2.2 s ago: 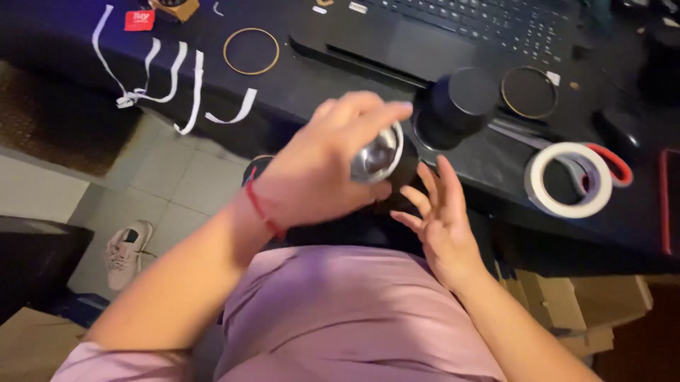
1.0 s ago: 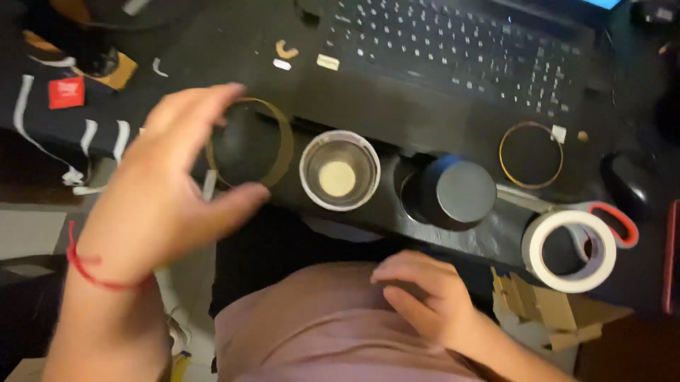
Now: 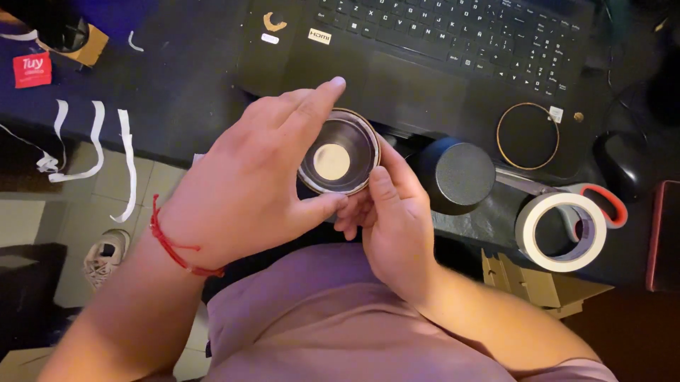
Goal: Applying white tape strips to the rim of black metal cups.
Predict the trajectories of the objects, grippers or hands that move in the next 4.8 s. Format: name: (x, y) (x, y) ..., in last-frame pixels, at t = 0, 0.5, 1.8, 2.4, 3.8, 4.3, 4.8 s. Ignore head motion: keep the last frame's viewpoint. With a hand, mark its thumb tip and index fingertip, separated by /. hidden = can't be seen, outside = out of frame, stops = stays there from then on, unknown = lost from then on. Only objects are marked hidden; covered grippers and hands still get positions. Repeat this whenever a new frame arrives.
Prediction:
thin gold ring: (338, 152) (337, 152) (335, 151) (337, 150) (337, 151) (336, 149) (239, 102)
left hand: (336, 196)/(339, 85) (294, 144)/(302, 116) (317, 103)/(313, 122) (321, 105)/(310, 122) (297, 141)/(289, 175) (318, 109)/(310, 121) (207, 52)/(199, 68)
right hand: (376, 168)/(364, 131) (373, 167)/(362, 133) (369, 169)/(360, 130) (369, 168)/(357, 130) (366, 168)/(356, 129) (365, 169)/(358, 127) (390, 211)/(402, 147)

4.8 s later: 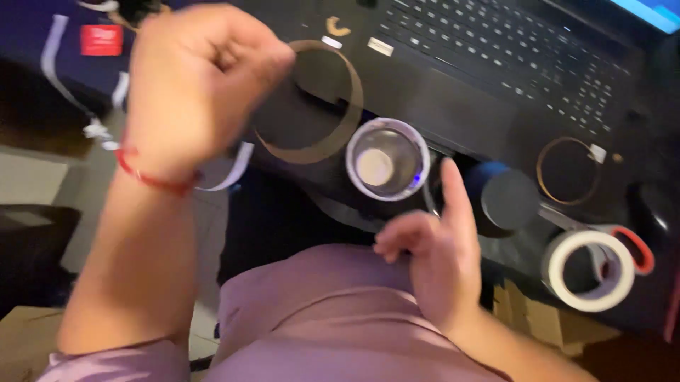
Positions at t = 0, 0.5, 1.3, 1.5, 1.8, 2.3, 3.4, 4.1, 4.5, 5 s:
black metal cup with taped rim: (386, 161) (386, 161) (386, 161) (386, 161) (386, 161) (386, 161) (380, 371) outside outside outside
thin gold ring: (306, 102) (244, 70) stops
long white tape strip: (179, 146) (179, 146) (173, 143) (151, 143) (345, 238) (429, 308) outside outside outside outside
left hand: (287, 51)/(277, 65) (148, 71)/(169, 78) (179, 145)/(190, 156) (160, 147)/(174, 160) (306, 254)/(317, 245) (391, 299)/(409, 292) (361, 363)/(416, 269) (355, 369)/(417, 343) outside/(413, 369) outside
right hand: (440, 228)/(451, 166) (415, 272)/(388, 241) (372, 284)/(351, 267) (374, 287)/(350, 269) (385, 332)/(374, 292) (428, 310)/(426, 293) (448, 365)/(449, 379) outside outside outside

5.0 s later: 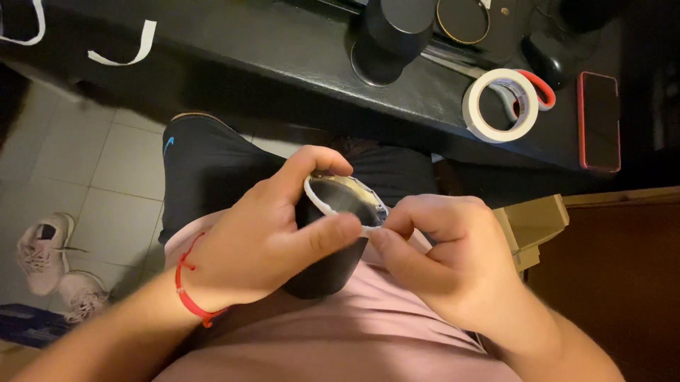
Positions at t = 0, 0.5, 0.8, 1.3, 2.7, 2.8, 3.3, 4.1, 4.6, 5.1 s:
black metal cup with taped rim: (331, 233) (316, 209) (323, 206) (331, 216) (331, 222) (330, 225) (325, 240) stops
long white tape strip: (398, 231) (440, 235) (434, 232) (426, 228) (386, 257) (396, 256) (441, 253) (382, 246) (377, 238) (366, 237)
left hand: (354, 219)/(347, 174) (342, 257)/(318, 130) (351, 241)/(314, 128) (355, 244)/(307, 122) (289, 206)/(337, 149) (301, 223)/(341, 148) (302, 194)/(354, 165) (340, 236)/(344, 166) (359, 238)/(334, 190) (330, 234)/(340, 188)
right hand: (380, 235)/(391, 262) (441, 220)/(435, 236) (436, 222)/(429, 240) (429, 224)/(422, 242) (388, 250)/(376, 268) (391, 246)/(389, 268) (436, 223)/(434, 244) (376, 247)/(383, 265) (371, 239)/(391, 265) (398, 234)/(402, 256)

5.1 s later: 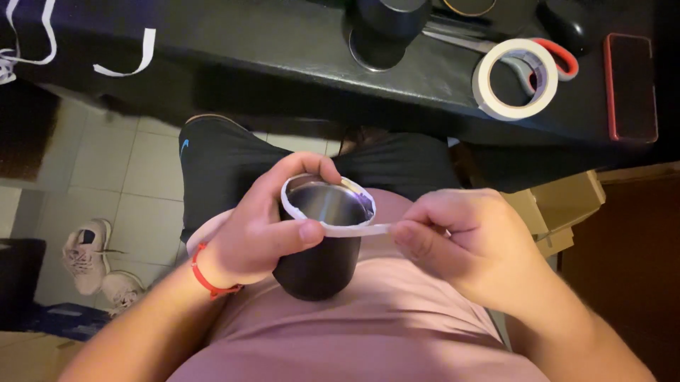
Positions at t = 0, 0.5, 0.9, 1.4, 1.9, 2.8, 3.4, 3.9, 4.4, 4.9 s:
black metal cup with taped rim: (322, 236) (328, 251) (315, 257) (322, 263) (321, 285) (333, 316) (307, 276) (300, 273) (293, 265) (297, 239)
long white tape strip: (363, 230) (359, 241) (353, 260) (358, 269) (374, 290) (384, 289) (310, 271) (322, 242) (290, 216) (297, 199)
left hand: (321, 230)/(335, 182) (307, 236)/(358, 174) (284, 237)/(356, 180) (285, 253)/(352, 182) (281, 311)/(361, 198) (275, 352)/(398, 219) (256, 222)/(307, 150) (308, 246)/(313, 246) (266, 214)/(294, 223) (252, 193)/(285, 213)
right hand: (398, 225)/(405, 247) (376, 229)/(393, 251) (386, 239)/(393, 254) (391, 239)/(392, 255) (379, 287)/(391, 283) (370, 263)/(352, 250) (368, 260)/(342, 250) (346, 249)/(326, 240) (299, 220)/(297, 208) (349, 185)/(333, 203)

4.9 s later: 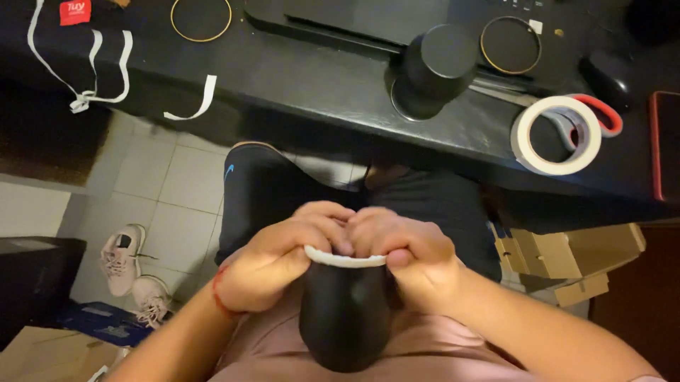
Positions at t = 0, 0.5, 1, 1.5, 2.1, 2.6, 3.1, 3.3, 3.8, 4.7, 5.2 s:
black metal cup with taped rim: (345, 302) (280, 26) (276, 15) stops
thin gold ring: (201, 16) (201, 16) (201, 16) (209, 26) (281, 23) (262, 36) (261, 28) (260, 50) (284, 48) (286, 40) (287, 43)
left hand: (306, 254)/(330, 268) (261, 49)/(277, 55) (214, 33)/outside (219, 40)/outside (282, 44)/outside (271, 71)/outside unknown
right hand: (400, 259)/(377, 264) (333, 136)/(333, 82) (310, 92)/(335, 71) (299, 94)/(326, 67) (299, 79)/(325, 65) (307, 33)/outside (304, 10)/outside (306, 10)/outside (315, 14)/(304, 12) (317, 12)/(306, 6) (314, 10)/(305, 6)

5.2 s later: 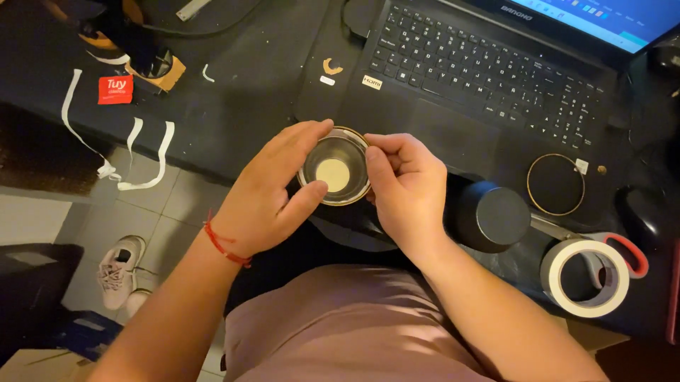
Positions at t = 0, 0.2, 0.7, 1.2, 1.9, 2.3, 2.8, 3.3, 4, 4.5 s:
black metal cup with taped rim: (336, 168) (336, 168) (336, 168) (336, 168) (335, 235) (371, 356) outside outside outside outside
thin gold ring: (337, 166) (338, 165) (339, 165) (338, 167) (338, 207) (373, 307) outside outside outside outside
left hand: (324, 181)/(331, 126) (323, 183)/(331, 127) (324, 185)/(329, 130) (324, 185)/(331, 132) (323, 236)/(333, 224) (364, 329)/(382, 309) outside outside outside outside
right hand: (372, 150)/(362, 140) (374, 151)/(364, 141) (357, 178)/(370, 145) (336, 214)/(347, 184) (356, 239)/(354, 229) (393, 331)/(386, 316) outside outside outside outside

